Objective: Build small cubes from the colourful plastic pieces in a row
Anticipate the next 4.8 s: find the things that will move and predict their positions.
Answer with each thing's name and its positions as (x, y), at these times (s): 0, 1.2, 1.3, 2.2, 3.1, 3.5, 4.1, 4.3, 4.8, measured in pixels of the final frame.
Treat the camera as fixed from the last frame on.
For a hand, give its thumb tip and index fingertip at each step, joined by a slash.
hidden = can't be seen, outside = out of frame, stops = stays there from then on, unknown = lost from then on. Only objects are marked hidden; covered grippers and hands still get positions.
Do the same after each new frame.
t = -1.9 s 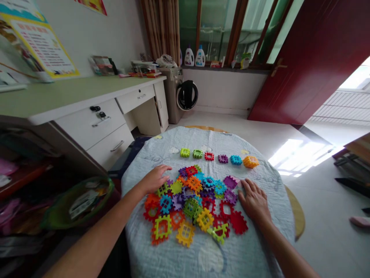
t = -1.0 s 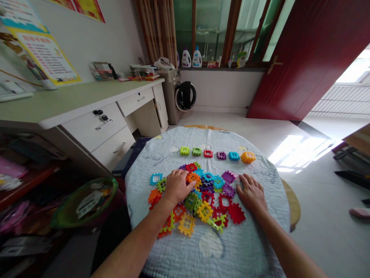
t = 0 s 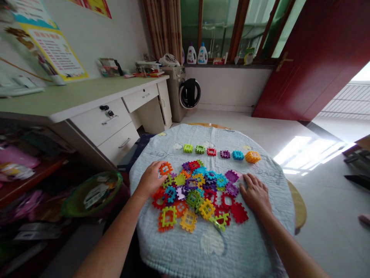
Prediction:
orange plastic square piece: (165, 168) (161, 177) (163, 179) (160, 188) (163, 188) (161, 187) (178, 147) stops
left hand: (165, 175)/(167, 164) (165, 179)/(163, 171) (165, 181)/(163, 172) (154, 196)/(161, 180) (160, 196)/(162, 187) (159, 194)/(160, 184) (175, 153)/(178, 146) stops

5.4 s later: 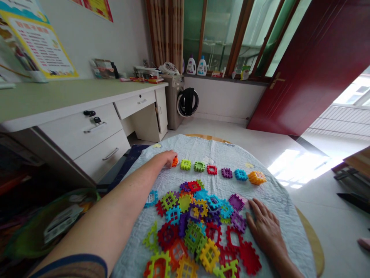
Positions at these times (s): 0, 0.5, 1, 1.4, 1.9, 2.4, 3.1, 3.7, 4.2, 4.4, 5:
dark violet window piece: (185, 187) (185, 187) (189, 188) (175, 194) (195, 213) (197, 214) (194, 210) (164, 191) (158, 162) stops
left hand: (168, 169)/(176, 159) (181, 190)/(186, 182) (191, 196)/(190, 188) (171, 203)/(180, 188) (189, 220)/(201, 203) (193, 222)/(204, 202) (188, 220)/(200, 199) (161, 199)/(171, 183) (154, 168)/(161, 158) (156, 167)/(162, 156) (158, 167)/(164, 157)

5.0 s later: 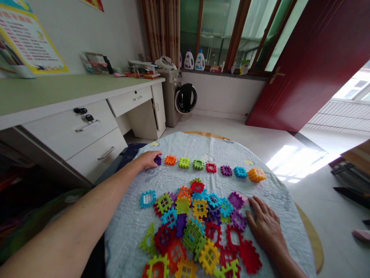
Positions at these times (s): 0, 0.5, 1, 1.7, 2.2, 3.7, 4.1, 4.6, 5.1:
left hand: (156, 165)/(162, 155) (155, 161)/(165, 154) (154, 162)/(165, 148) (158, 205)/(155, 194) (159, 206)/(156, 196) (167, 194)/(166, 187) (168, 194)/(166, 187) (167, 194)/(166, 189) (166, 254)/(161, 207)

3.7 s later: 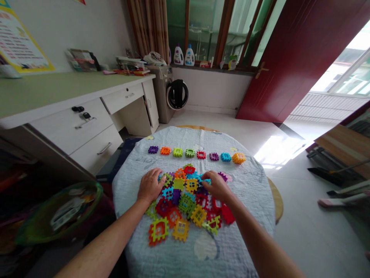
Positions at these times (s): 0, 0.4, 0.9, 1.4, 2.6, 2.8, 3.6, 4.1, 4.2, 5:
lime green frame piece: (160, 229) (160, 229) (160, 229) (160, 229) (164, 212) (163, 212) hidden hidden hidden hidden
left hand: (164, 177)/(162, 172) (164, 177)/(162, 173) (164, 177)/(163, 174) (166, 216)/(159, 184) (172, 209)/(167, 192) (171, 210)/(168, 192) (175, 212)/(171, 192) (171, 210)/(171, 193) stops
right hand: (205, 182)/(202, 180) (202, 191)/(201, 189) (185, 212)/(183, 195) (184, 231)/(185, 199) (210, 215)/(209, 199) (208, 215)/(205, 204) (213, 209)/(209, 193) (213, 214)/(208, 204) (215, 212)/(209, 207) (209, 215)/(205, 203)

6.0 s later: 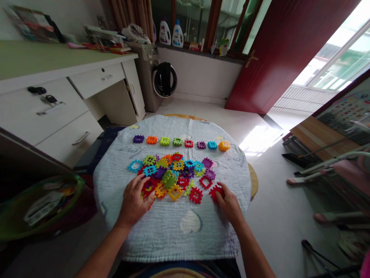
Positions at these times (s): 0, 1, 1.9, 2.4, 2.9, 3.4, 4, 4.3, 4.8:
solid red square piece: (216, 193) (196, 195) (196, 156) (188, 142) stops
right hand: (218, 191)/(216, 185) (196, 201)/(194, 188) (196, 162)/(195, 152) (189, 146)/(187, 139) (189, 148)/(187, 138) (189, 147)/(189, 134) (218, 174)/(217, 168) (216, 173)/(215, 170) (217, 167)/(215, 165)

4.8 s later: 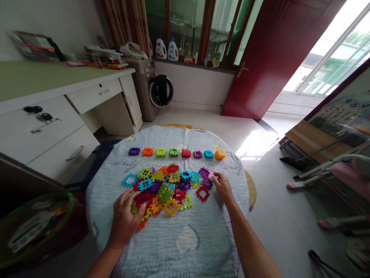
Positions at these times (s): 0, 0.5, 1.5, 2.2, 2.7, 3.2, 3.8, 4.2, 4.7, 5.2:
solid purple square piece: (204, 173) (204, 174) (212, 179) (206, 186) (206, 187) (204, 187) (193, 202) (192, 201) (194, 203) (162, 176)
left hand: (144, 203)/(141, 193) (143, 203)/(141, 193) (144, 203)/(142, 193) (144, 203)/(142, 193) (144, 204)/(142, 193) (144, 204)/(142, 194) (144, 204)/(142, 194) (158, 204)/(156, 190) (194, 209)/(195, 197) (165, 183)/(165, 170)
right hand: (213, 177)/(211, 175) (208, 172)/(209, 173) (211, 185)/(210, 178) (202, 191)/(205, 184) (203, 192)/(206, 184) (200, 193)/(203, 183) (192, 208)/(190, 196) (197, 192)/(199, 180) (205, 175)/(206, 173) (205, 174)/(206, 173)

